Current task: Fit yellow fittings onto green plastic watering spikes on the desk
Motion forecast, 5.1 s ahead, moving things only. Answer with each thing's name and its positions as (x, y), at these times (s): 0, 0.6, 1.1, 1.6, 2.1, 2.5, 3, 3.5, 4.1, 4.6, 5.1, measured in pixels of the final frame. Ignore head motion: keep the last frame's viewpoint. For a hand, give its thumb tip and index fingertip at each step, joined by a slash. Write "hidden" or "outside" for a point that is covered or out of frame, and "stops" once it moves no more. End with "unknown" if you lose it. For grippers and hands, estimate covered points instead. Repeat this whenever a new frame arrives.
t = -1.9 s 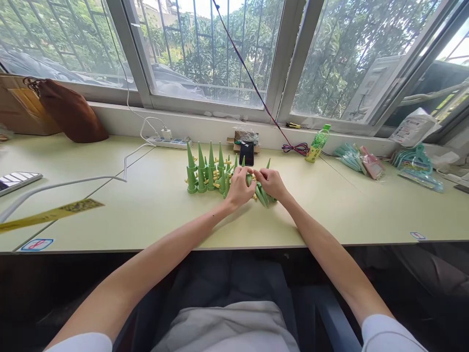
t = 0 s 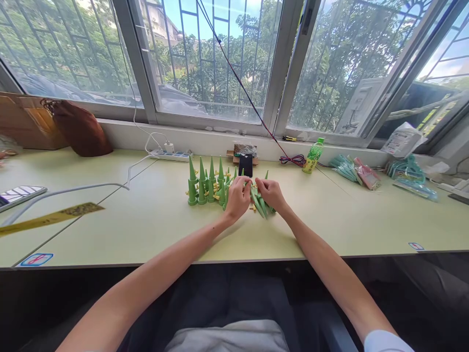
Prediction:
green watering spike with yellow fitting: (253, 188) (250, 187) (250, 188) (250, 189) (250, 189) (249, 189) (250, 185) (281, 177) (276, 187) stops
left hand: (250, 183)/(253, 184) (256, 187)/(258, 185) (259, 188)/(257, 190) (257, 188)/(256, 193) (257, 189)/(256, 193) (254, 191)/(253, 194) (253, 192)/(249, 182) (256, 197)/(258, 198) (266, 226)/(272, 230) (268, 230)/(265, 236) (270, 232)/(265, 239)
right hand: (255, 178)/(262, 193) (255, 178)/(262, 193) (255, 178)/(263, 193) (255, 178)/(265, 193) (255, 177)/(267, 192) (252, 183)/(256, 190) (251, 183)/(255, 190) (284, 169)/(283, 177) (275, 177)/(277, 182) (247, 187)/(246, 187) (238, 202)/(230, 191)

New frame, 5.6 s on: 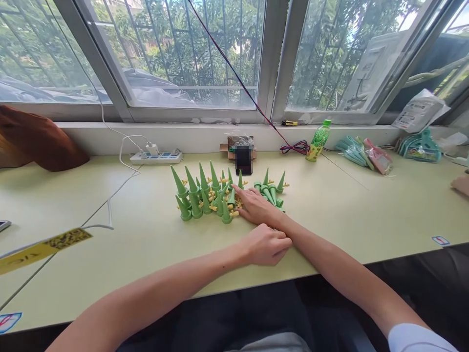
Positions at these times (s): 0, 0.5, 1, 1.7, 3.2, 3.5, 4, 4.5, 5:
small yellow fitting: hidden hidden hidden hidden (256, 184) (277, 170) (269, 176) (265, 178) (263, 179)
handful of yellow fittings: (237, 204) (236, 198) (237, 197) (239, 203) (259, 217) stops
left hand: (284, 247)/(279, 252) (288, 264)/(284, 268) (283, 268)/(282, 271) (283, 253)/(280, 258) (271, 223)/(277, 227) (266, 213)/(273, 216) (264, 208)/(263, 194) (263, 209)/(264, 204) (262, 204)/(267, 204)
right hand: (237, 209)/(230, 184) (236, 211)/(228, 191) (235, 213)/(228, 190) (238, 210)/(236, 207) (257, 185)/(254, 186) (275, 174)/(273, 170) (269, 176)/(265, 178) (265, 180)/(262, 181) (265, 181)/(262, 182)

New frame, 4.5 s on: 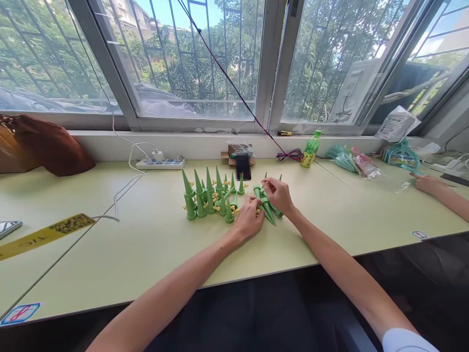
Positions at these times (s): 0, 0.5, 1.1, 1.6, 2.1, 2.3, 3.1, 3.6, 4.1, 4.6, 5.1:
green watering spike: (267, 212) (263, 211) (254, 199) (251, 195) (251, 195) (251, 195) (253, 197) (254, 198) (256, 197) (255, 197) (252, 195)
small yellow fitting: (264, 182) (262, 183) (262, 183) (261, 185) (257, 189) stops
left hand: (262, 210)/(264, 206) (261, 205)/(266, 205) (261, 201)/(258, 195) (253, 197)/(256, 191) (255, 196)/(257, 192) (256, 196)/(257, 193) (258, 199)/(257, 191) (264, 201)/(257, 192) (267, 202)/(258, 192) (264, 199)/(258, 195) (260, 195)/(253, 191)
right hand: (264, 183)/(261, 184) (264, 184)/(261, 185) (263, 184)/(261, 185) (262, 184)/(261, 189) (258, 191)/(258, 197) (257, 191)/(257, 196) (257, 190)/(256, 193) (256, 190)/(256, 192) (261, 186)/(257, 191) stops

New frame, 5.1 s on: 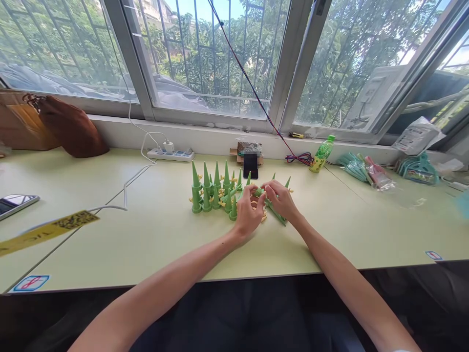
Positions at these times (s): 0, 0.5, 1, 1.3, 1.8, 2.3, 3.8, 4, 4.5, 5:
green watering spike: (259, 194) (258, 191) (257, 191) (257, 191) (258, 191) (258, 191) (261, 190) (262, 189) stops
right hand: (267, 186)/(261, 191) (266, 188)/(264, 199) (266, 188)/(264, 199) (266, 189)/(264, 198) (264, 192)/(260, 192) (262, 192)/(260, 194) (266, 188)/(274, 168) (268, 188)/(278, 167) (267, 185)/(277, 169) (263, 187)/(264, 174)

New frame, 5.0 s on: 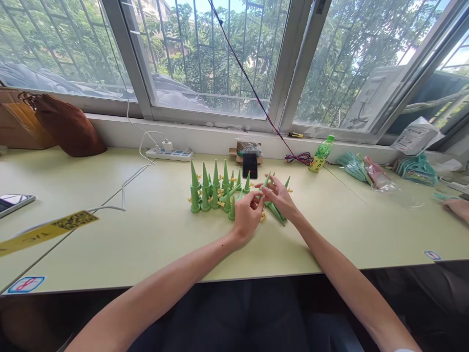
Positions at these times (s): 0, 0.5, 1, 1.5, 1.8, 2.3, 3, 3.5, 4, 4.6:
left hand: (266, 197)/(264, 197) (265, 200)/(263, 205) (263, 201)/(263, 205) (267, 197)/(264, 206) (266, 195)/(263, 206) (258, 190)/(260, 203) (265, 194)/(263, 203) (272, 205)/(264, 212) (269, 203)/(266, 201) (263, 205)/(263, 189)
right hand: (263, 187)/(263, 173) (257, 195)/(256, 183) (258, 194)/(254, 185) (267, 184)/(259, 190) (265, 186)/(259, 188) (264, 191)/(256, 186) (268, 185)/(260, 183) (267, 185)/(259, 189) (266, 186)/(260, 184) (261, 192)/(257, 187)

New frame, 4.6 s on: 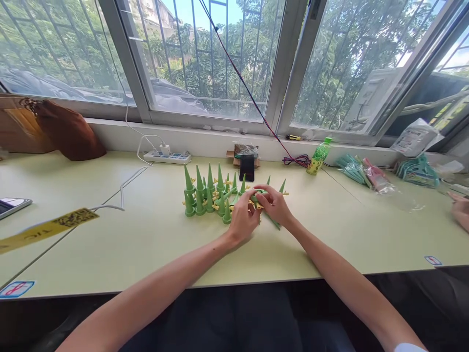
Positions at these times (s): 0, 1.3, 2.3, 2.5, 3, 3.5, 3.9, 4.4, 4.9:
left hand: (259, 208)/(259, 193) (264, 201)/(257, 193) (263, 203)/(260, 201) (265, 204)/(261, 199) (269, 207)/(262, 198) (267, 206)/(262, 201) (266, 204)/(262, 203) (266, 201)/(258, 208) (266, 206)/(262, 196)
right hand: (256, 195)/(253, 190) (267, 196)/(266, 201) (267, 195)/(274, 207) (268, 195)/(274, 207) (269, 195)/(275, 207) (270, 196)/(276, 208) (269, 197)/(276, 209) stops

